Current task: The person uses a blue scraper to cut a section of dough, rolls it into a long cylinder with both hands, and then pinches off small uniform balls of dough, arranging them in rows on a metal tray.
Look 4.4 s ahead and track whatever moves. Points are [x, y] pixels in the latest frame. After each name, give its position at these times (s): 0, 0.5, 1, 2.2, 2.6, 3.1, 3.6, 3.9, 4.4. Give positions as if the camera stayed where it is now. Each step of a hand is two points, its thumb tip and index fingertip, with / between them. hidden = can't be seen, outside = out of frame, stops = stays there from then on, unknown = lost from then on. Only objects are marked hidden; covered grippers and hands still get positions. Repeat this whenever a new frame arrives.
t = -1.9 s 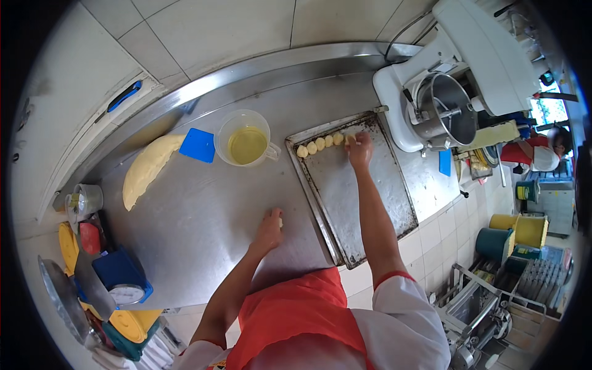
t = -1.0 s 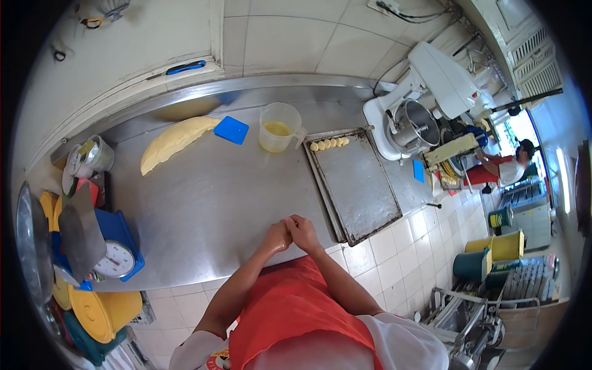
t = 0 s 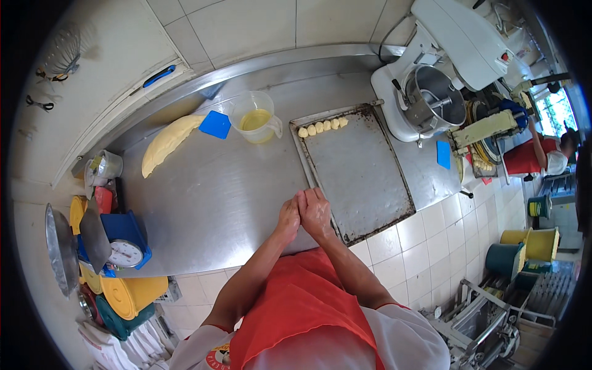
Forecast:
blue plastic dough scraper: [215, 125] [215, 125] [215, 125] [134, 154] [146, 166] [138, 152] [158, 168] [161, 136] [166, 144]
long strip of dough: hidden hidden hidden hidden hidden [155, 158] [164, 174] [165, 163] [172, 167]
small dough ball: hidden [320, 146] [305, 142] stops
left hand: [295, 190]/[307, 204] [283, 222]/[280, 234] [242, 241]/[240, 244] [161, 167]/[154, 166] [161, 171]/[155, 169] [159, 173]/[153, 168] [175, 176]/[167, 167] [178, 158]/[169, 148] [188, 161]/[183, 151]
right hand: [301, 193]/[305, 197] [321, 144]/[323, 143] [298, 155]/[305, 152] [138, 150]/[139, 149] [151, 160]/[152, 159] [145, 146]/[145, 147] [166, 163]/[167, 162] [167, 129]/[167, 131] [175, 137]/[172, 139]

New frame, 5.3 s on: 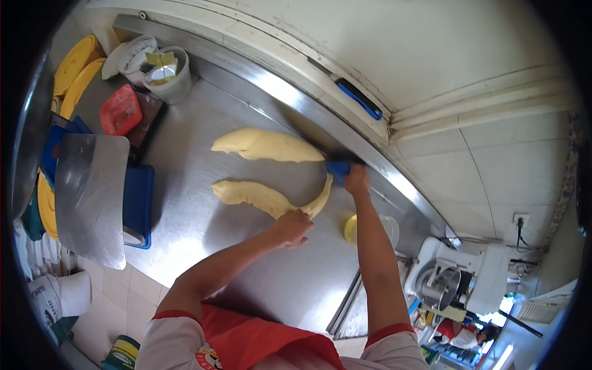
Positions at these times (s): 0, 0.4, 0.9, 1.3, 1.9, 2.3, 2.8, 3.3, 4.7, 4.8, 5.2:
blue plastic dough scraper: [338, 170] [296, 196] [338, 196] stops
long strip of dough: [275, 203] [267, 200] [274, 187] [260, 278] [270, 243] [263, 270] [278, 265] [265, 269] [273, 287] stops
left hand: [305, 240]/[308, 227] [293, 242]/[296, 227] [277, 199]/[273, 178] [243, 276]/[242, 253] [310, 250]/[306, 227] [302, 302]/[308, 287] [301, 290]/[305, 266] [208, 274]/[212, 256] [315, 309]/[316, 296] [323, 309]/[325, 298] [329, 307]/[328, 304]
right hand: [343, 174]/[349, 166] [301, 207]/[306, 187] [292, 224]/[303, 212] [310, 300]/[321, 292] [324, 269]/[340, 260] [299, 297]/[313, 290] [309, 284]/[324, 271] [306, 297]/[308, 284] [334, 306]/[337, 298] [333, 306]/[335, 299] [345, 303]/[341, 303]

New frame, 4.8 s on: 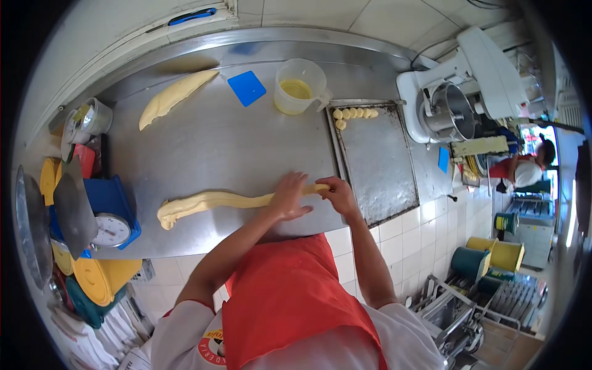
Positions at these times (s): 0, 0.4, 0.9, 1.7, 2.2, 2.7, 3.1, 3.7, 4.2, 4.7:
long strip of dough: [242, 201] [243, 200] [238, 202] [233, 199] [235, 200] [236, 199] [228, 198] [232, 200] [228, 198] [222, 200]
small dough ball: hidden hidden [355, 144] [350, 124] stops
small dough ball: hidden hidden hidden hidden [354, 157] [358, 123] stops
small dough ball: hidden hidden hidden hidden hidden hidden hidden hidden [299, 188] [350, 157]
left hand: [309, 198]/[303, 184] [322, 196]/[320, 194] [302, 183]/[303, 172] [307, 190]/[304, 186] [295, 186]/[295, 179] [292, 191]/[294, 165] [300, 192]/[296, 191] [284, 195]/[288, 180] [294, 199]/[294, 190] [284, 189]/[281, 182]
right hand: [321, 191]/[319, 182] [328, 179]/[328, 182] [352, 145]/[351, 144] [313, 174]/[313, 176] [348, 158]/[344, 156] [313, 167]/[313, 163] [304, 178]/[305, 179] [361, 126]/[365, 125] [297, 185]/[295, 182] [353, 159]/[347, 158]

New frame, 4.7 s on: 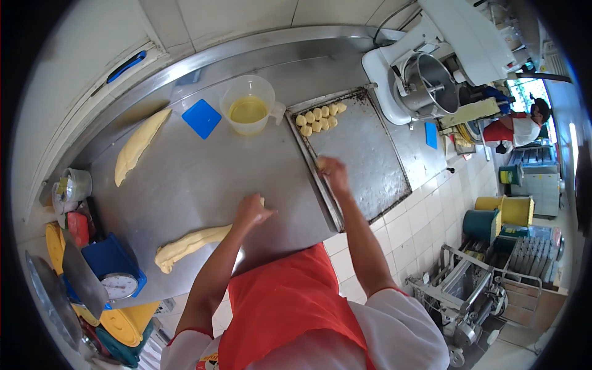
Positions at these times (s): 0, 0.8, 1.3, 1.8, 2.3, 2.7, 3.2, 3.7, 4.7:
long strip of dough: [207, 236] [204, 235] [203, 238] [204, 237] [203, 233] [201, 240] [199, 239] [196, 239] [193, 239]
small dough ball: [320, 164] [335, 119] stops
small dough ball: hidden hidden [345, 141] [341, 116] stops
small dough ball: hidden hidden hidden hidden hidden hidden [247, 218] [263, 232] [317, 138]
left hand: [263, 209]/[260, 203] [265, 216]/[263, 207] [250, 207]/[246, 198] [249, 218]/[245, 196] [261, 214]/[257, 214] [247, 219]/[246, 205] [252, 221]/[246, 196] [247, 213]/[244, 211] [248, 222]/[245, 216]
right hand: [326, 162]/[320, 162] [261, 201]/[260, 198] [346, 140]/[344, 140] [275, 188]/[275, 182] [261, 208]/[265, 210] [315, 148]/[319, 144] [251, 211]/[248, 205] [263, 211]/[264, 217] [242, 207]/[244, 202]

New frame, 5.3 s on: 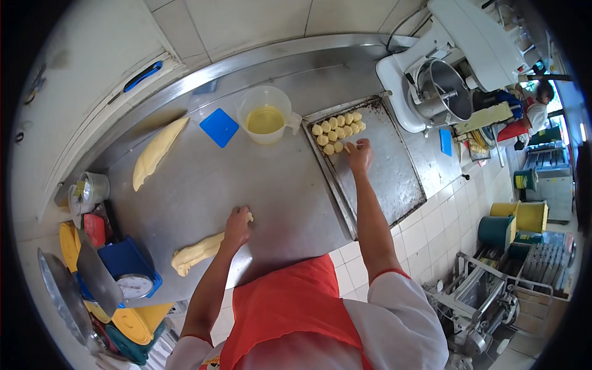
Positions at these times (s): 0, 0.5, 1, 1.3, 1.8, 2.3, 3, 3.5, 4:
small dough ball: hidden [251, 228] [288, 223] [357, 143] [352, 141] stops
small dough ball: hidden hidden hidden hidden [247, 220] [284, 222] [360, 136] stops
small dough ball: hidden hidden hidden hidden hidden hidden hidden [258, 238] [367, 134]
left hand: [246, 226]/[247, 213] [256, 230]/[254, 213] [249, 220]/[245, 217] [244, 228]/[243, 220] [247, 230]/[246, 217] [255, 219]/[248, 222] [264, 232]/[261, 212] [261, 225]/[259, 224] [259, 243]/[251, 229]
right hand: [346, 144]/[352, 146] [255, 222]/[253, 216] [295, 210]/[292, 213] [355, 139]/[359, 141] [249, 215]/[248, 213] [291, 210]/[288, 213] [272, 216]/[270, 211] [263, 231]/[267, 236] [372, 133]/[373, 135]

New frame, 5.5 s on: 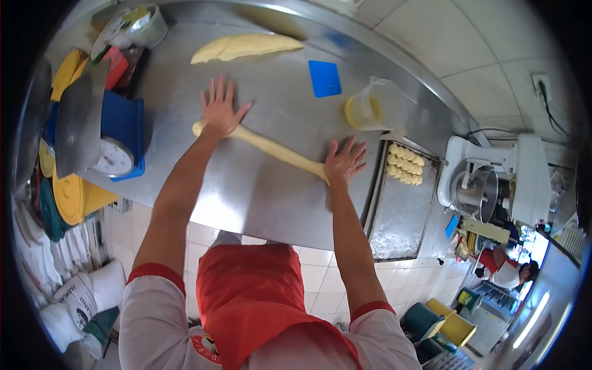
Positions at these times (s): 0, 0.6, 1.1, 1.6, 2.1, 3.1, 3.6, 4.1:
long strip of dough: [270, 146] [285, 164] [277, 182] [262, 201] [295, 172] [273, 202] [266, 198] [273, 204]
small dough ball: hidden hidden hidden hidden hidden hidden [387, 204] [389, 182]
left hand: [253, 113]/[240, 88] [285, 138]/[274, 113] [251, 190]/[246, 175] [312, 230]/[315, 207] [300, 170]/[287, 142] [354, 226]/[350, 223] [334, 205]/[339, 194] [336, 210]/[345, 190]
right hand: [330, 147]/[354, 140] [331, 187]/[345, 174] [325, 208]/[335, 197] [316, 211]/[331, 196] [338, 180]/[355, 166] [368, 216]/[367, 218] [381, 203]/[381, 200] [351, 200]/[354, 193]

